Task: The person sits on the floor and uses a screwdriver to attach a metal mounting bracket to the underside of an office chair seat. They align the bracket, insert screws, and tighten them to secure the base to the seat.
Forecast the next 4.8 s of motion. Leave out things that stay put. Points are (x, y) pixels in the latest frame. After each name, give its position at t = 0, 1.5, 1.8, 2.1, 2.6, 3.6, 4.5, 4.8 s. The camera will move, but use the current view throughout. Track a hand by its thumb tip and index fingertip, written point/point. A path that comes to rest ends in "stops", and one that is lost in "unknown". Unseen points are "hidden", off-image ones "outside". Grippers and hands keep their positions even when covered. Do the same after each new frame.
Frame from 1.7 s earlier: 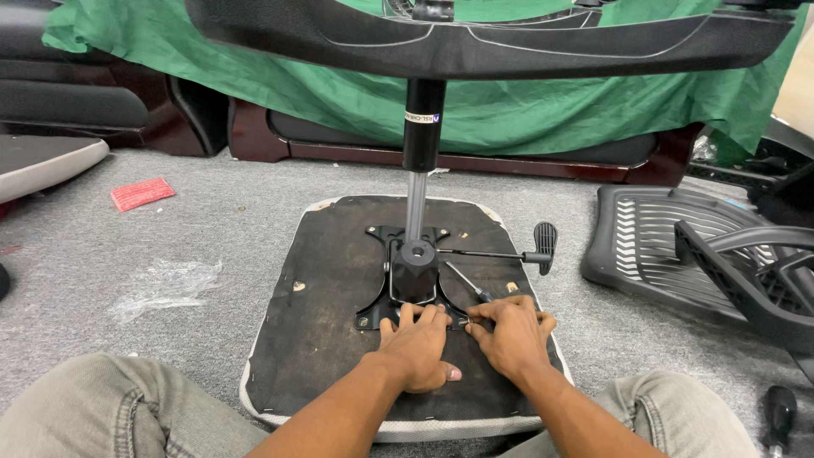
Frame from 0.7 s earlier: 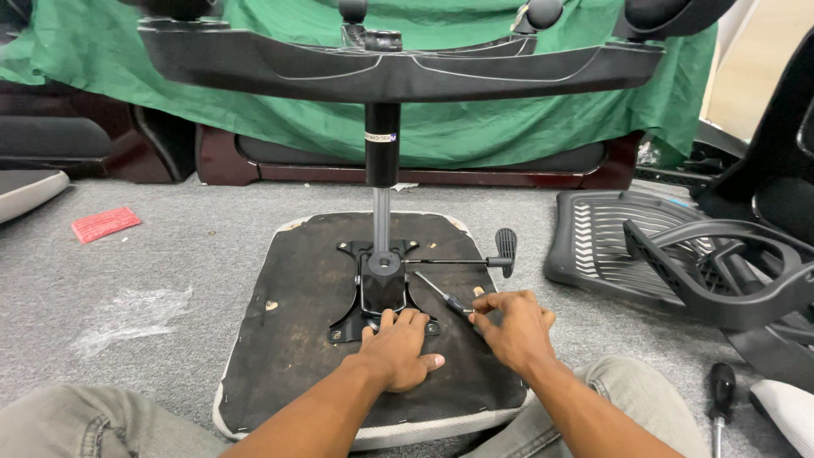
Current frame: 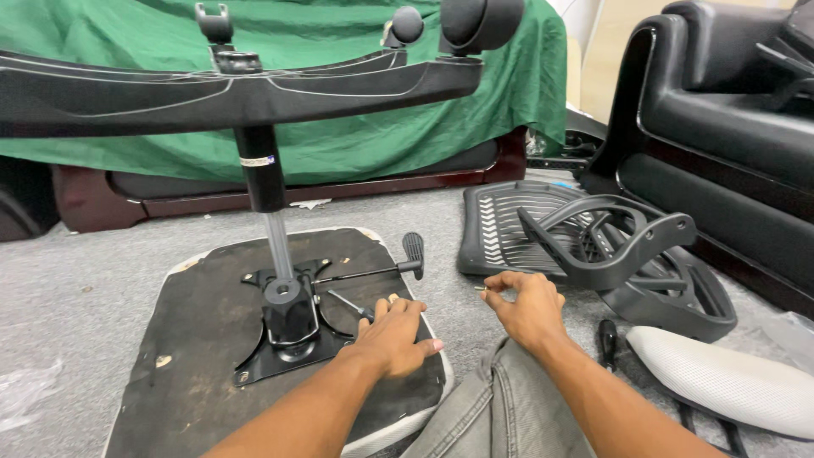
black-handled screwdriver: (359, 310) (359, 310) (359, 310) (363, 313) (361, 304) (385, 310) (399, 338) (388, 320)
small metal screw: (481, 289) (578, 365) hidden hidden hidden hidden hidden hidden
left hand: (440, 347)/(421, 308) (459, 349)/(445, 333) (446, 347)/(440, 335) (410, 359)/(425, 344) (400, 343)/(411, 334) (372, 319)/(371, 302) (239, 350)/(203, 347) (273, 365)/(228, 333)
right hand: (483, 294)/(489, 283) (555, 368)/(562, 364) (554, 363)/(560, 358) (546, 337)/(551, 332) (502, 299)/(503, 290) (363, 332)/(360, 308) (395, 360)/(400, 365) (381, 340)/(387, 352)

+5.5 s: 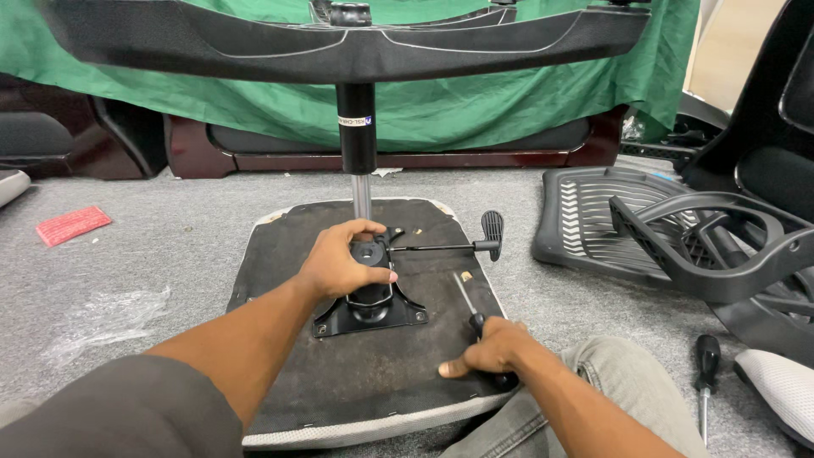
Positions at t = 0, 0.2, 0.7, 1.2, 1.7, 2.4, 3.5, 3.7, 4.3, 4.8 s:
upside-down office chair (seat with wheeled base): (365, 260) (361, 259) (362, 261) (362, 258) (364, 254) (359, 250) (359, 248) (359, 247) (360, 248) (369, 243)
black-handled screwdriver: (477, 321) (462, 326) (431, 337) (441, 332) (459, 324) (476, 285) (445, 255) stops
left hand: (390, 279)/(380, 233) (384, 283)/(386, 257) (382, 294)/(378, 260) (384, 284)/(371, 253) (396, 273)/(372, 246) (355, 238)/(344, 242) (269, 295)/(239, 327) (268, 301)/(249, 330) (273, 306)/(256, 333) (302, 317)/(286, 340)
right hand: (439, 373)/(480, 336) (444, 404)/(486, 339) (447, 432)/(465, 338) (456, 424)/(467, 332) (470, 410)/(483, 329) (484, 309)/(495, 298) (464, 321)/(520, 343) (451, 335)/(506, 356) (463, 328)/(512, 338) (489, 294)/(520, 297)

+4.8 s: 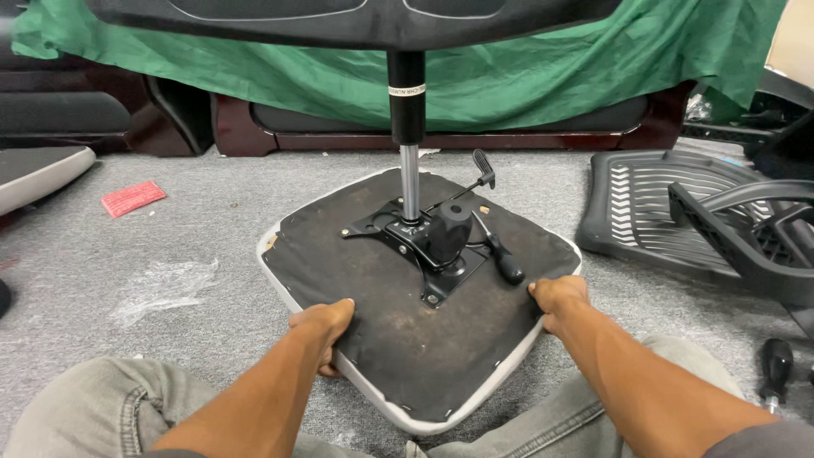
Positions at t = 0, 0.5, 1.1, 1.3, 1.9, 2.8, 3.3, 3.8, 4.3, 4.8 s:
upside-down office chair (seat with wheeled base): (411, 229) (415, 228) (416, 229) (414, 228) (416, 232) (419, 235) (416, 236) (419, 236) (418, 242) (418, 245)
left hand: (346, 301)/(329, 322) (355, 294)/(340, 320) (329, 271)/(303, 292) (330, 276)/(303, 297) (346, 298)/(320, 322) (343, 292)/(271, 356) (307, 285)/(276, 304) (311, 297)/(281, 320) (333, 335)/(308, 368) (339, 344)/(317, 365)
right hand: (535, 283)/(568, 288) (521, 291)/(543, 292) (469, 340)/(545, 324) (470, 343)/(552, 318) (507, 324)/(546, 300) (514, 324)/(556, 307) (488, 347)/(567, 310) (507, 339)/(553, 308) (531, 326)/(561, 284) (534, 323)/(556, 286)

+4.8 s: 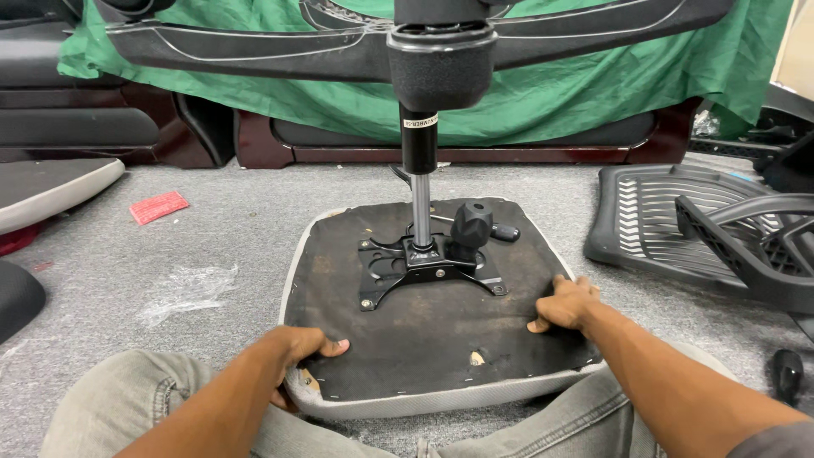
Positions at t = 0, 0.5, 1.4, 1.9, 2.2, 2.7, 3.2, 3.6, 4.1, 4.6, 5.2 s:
black-handled screwdriver: (496, 232) (496, 232) (480, 215) (477, 224) (478, 233) (463, 241) (417, 234) (378, 242) (325, 260) stops
left hand: (346, 343)/(325, 364) (380, 301)/(330, 268) (395, 285)/(358, 253) (395, 287)/(361, 254) (394, 292)/(359, 256) (385, 307)/(353, 269) (373, 319)/(351, 287) (363, 322)/(355, 299) (355, 312)/(357, 300) stops
right hand: (534, 327)/(556, 292) (507, 297)/(546, 267) (493, 252)/(506, 221) (497, 251)/(505, 237) (499, 265)/(517, 251) (498, 261)/(515, 248) (468, 217)/(491, 204) (414, 215)/(433, 205) (361, 230)/(377, 207) (356, 237)/(341, 200) (343, 233)/(343, 193)

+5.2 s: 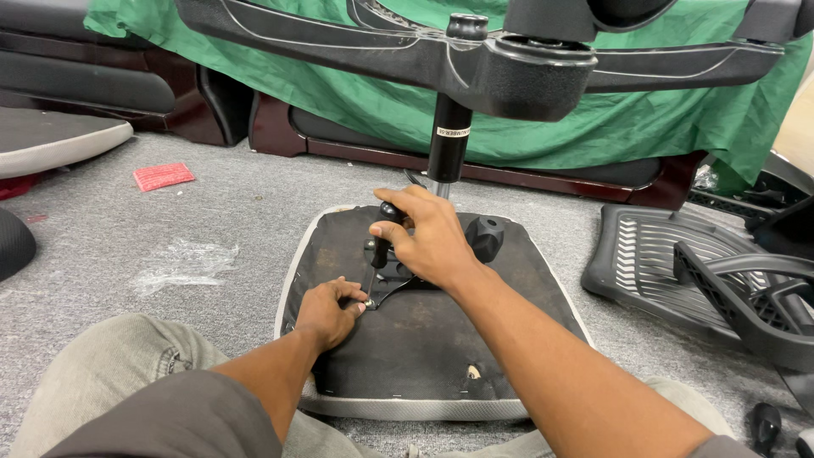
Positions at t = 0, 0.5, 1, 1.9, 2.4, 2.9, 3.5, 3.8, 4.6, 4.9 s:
right hand: (371, 228)/(376, 190) (372, 235)/(381, 191) (381, 221)/(383, 188) (390, 219)/(391, 189) (396, 229)/(389, 193) (372, 231)/(390, 191) (376, 230)/(391, 193) (382, 221)/(389, 187) (381, 225)/(387, 192) (374, 226)/(372, 194)

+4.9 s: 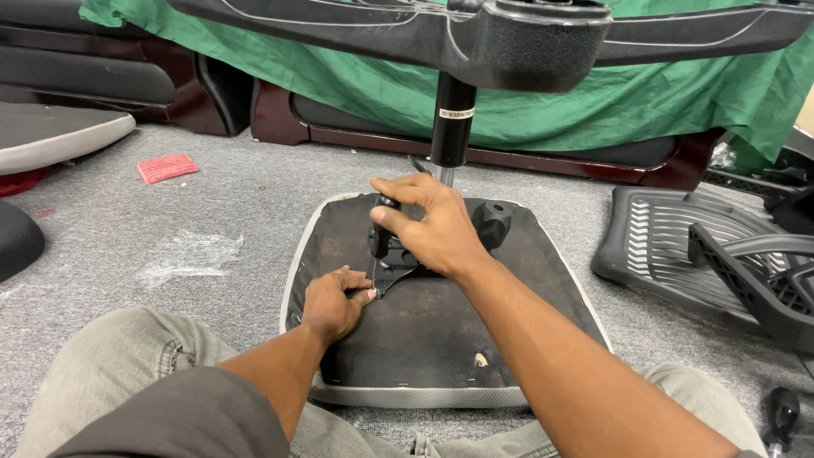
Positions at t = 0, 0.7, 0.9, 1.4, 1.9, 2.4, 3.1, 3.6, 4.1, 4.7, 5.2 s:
right hand: (376, 213)/(373, 180) (394, 212)/(385, 178) (391, 219)/(393, 188) (391, 218)/(383, 185) (391, 210)/(388, 176) (384, 211)/(395, 178) (376, 218)/(384, 184) (390, 207)/(392, 179) (394, 206)/(391, 177) (392, 206)/(391, 178) (388, 204)/(383, 183)

